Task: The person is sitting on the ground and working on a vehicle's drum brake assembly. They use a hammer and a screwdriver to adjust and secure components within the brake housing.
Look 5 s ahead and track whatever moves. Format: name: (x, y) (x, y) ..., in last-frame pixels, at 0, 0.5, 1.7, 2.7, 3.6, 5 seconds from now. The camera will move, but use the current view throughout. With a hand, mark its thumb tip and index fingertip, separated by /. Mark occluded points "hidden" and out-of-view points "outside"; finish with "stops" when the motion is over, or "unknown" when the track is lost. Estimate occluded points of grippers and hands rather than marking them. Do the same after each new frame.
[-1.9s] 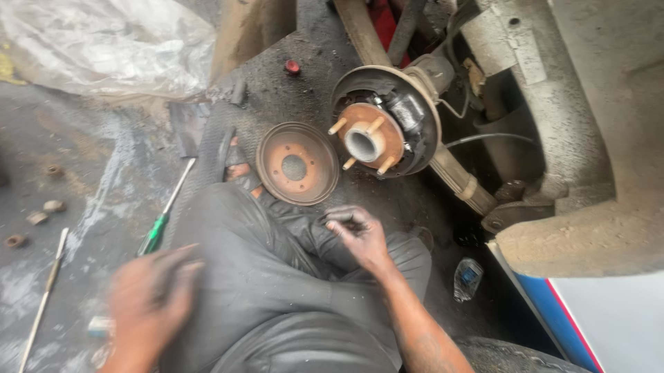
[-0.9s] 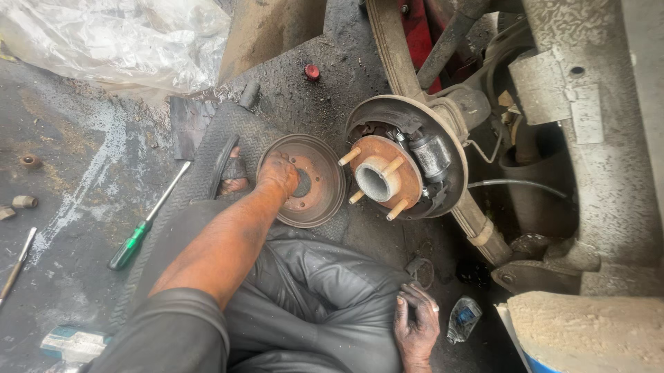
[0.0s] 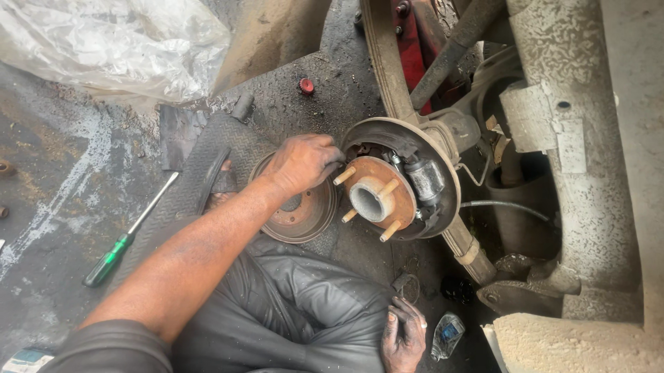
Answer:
left hand: (335, 166)/(338, 158) (335, 163)/(343, 155) (361, 155)/(359, 172) (357, 172)/(363, 184) (363, 171)/(367, 184) (349, 200)/(346, 191)
right hand: (388, 311)/(390, 310) (389, 311)/(388, 308) (395, 309)/(394, 305) (506, 226)/(524, 202) (472, 187)/(465, 187) (473, 180)/(465, 184)

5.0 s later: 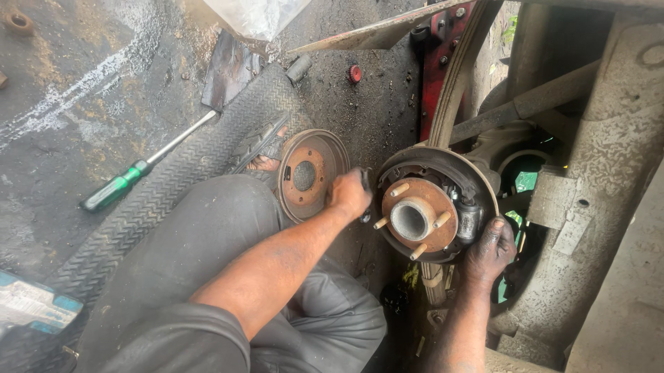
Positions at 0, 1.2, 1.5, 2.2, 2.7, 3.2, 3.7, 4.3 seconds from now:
left hand: (366, 196)/(365, 186) (295, 159)/(295, 145) (299, 152)/(298, 144) (389, 161)/(370, 172) (389, 162)/(374, 176) (397, 167)/(385, 180) (398, 168)/(384, 179) (399, 166)/(383, 169)
right hand: (499, 221)/(484, 219) (491, 188)/(485, 181) (490, 190)/(486, 182) (486, 204)/(480, 195) (488, 212)/(480, 202) (490, 215)/(480, 206) (491, 219)/(482, 209) (486, 215)/(478, 206)

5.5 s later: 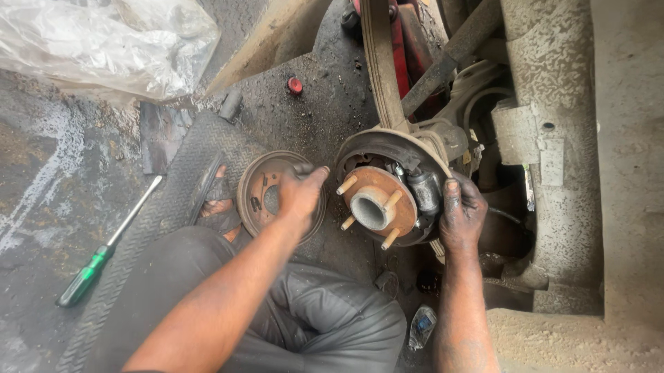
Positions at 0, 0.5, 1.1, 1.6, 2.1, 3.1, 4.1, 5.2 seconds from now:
dark curved brake shoe: (423, 228) (423, 228) (423, 228) (423, 228) (423, 228) (402, 223) (411, 226) (410, 223)
left hand: (327, 171)/(312, 169) (283, 216)/(279, 207) (341, 207)/(344, 215) (339, 215)/(341, 224) (336, 216)/(340, 224) (336, 235)/(329, 243) (339, 257)/(335, 249) (409, 236)/(402, 211)
right hand: (450, 181)/(445, 172) (451, 179)/(438, 168) (455, 169)/(432, 172) (461, 168)/(437, 179) (483, 188)/(471, 171) (375, 240)/(378, 236) (391, 233)/(396, 230) (384, 231)/(397, 223)

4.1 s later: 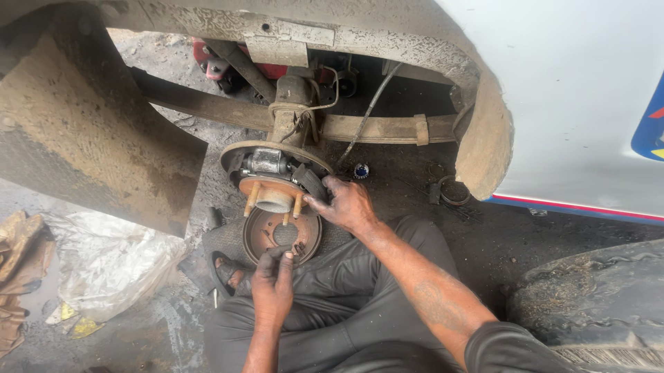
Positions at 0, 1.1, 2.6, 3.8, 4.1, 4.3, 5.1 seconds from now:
left hand: (289, 255)/(289, 251) (303, 196)/(294, 183) (301, 198)/(289, 177) (321, 202)/(308, 172) (287, 235)/(279, 212) (271, 260)/(271, 251) (231, 238)/(233, 233)
right hand: (306, 201)/(323, 187) (308, 203)/(320, 183) (306, 204)/(320, 183) (324, 181)/(305, 156) (310, 195)/(296, 165) (310, 194)/(297, 159) (338, 217)/(340, 166)

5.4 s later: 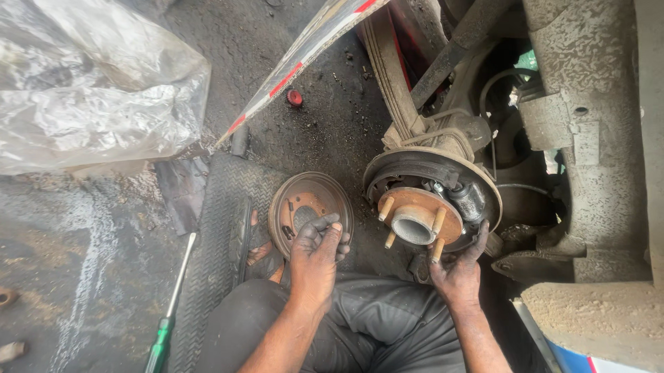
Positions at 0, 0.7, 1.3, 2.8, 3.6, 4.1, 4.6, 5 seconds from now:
dark curved brake shoe: (465, 240) (489, 260) (525, 277) (525, 277) (525, 277) (525, 277) (525, 275) (514, 258)
left hand: (336, 226)/(337, 219) (345, 233)/(345, 229) (360, 242)/(351, 238) (390, 284)/(376, 276) (386, 284)/(372, 277) (380, 284)/(368, 269) (369, 275)/(360, 260) (368, 276)/(360, 261)
right hand: (430, 249)/(490, 225) (452, 271)/(516, 248) outside outside outside (482, 372)/(480, 348) (512, 297)/(538, 265) (504, 273)/(522, 254)

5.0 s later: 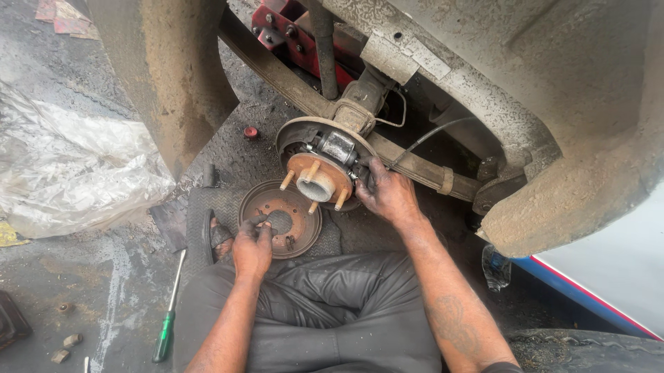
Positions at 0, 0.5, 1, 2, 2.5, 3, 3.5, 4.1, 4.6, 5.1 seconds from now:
dark curved brake shoe: (362, 171) (365, 172) (364, 173) (363, 183) (366, 182) (359, 183) (364, 180) stops
left hand: (267, 226)/(264, 219) (265, 226)/(265, 220) (268, 228)/(268, 221) (274, 228)/(269, 218) (277, 227)/(273, 218) (284, 233)/(278, 225) (370, 190)/(356, 176) (373, 179)/(363, 179) stops
right hand: (360, 185)/(366, 165) (359, 186)/(367, 164) (358, 183)/(365, 162) (354, 204)/(362, 196) (361, 197)/(379, 190) (348, 204)/(368, 191) (362, 196)/(376, 185) (358, 203)/(372, 188) (358, 202)/(375, 181) (362, 199)/(374, 177)

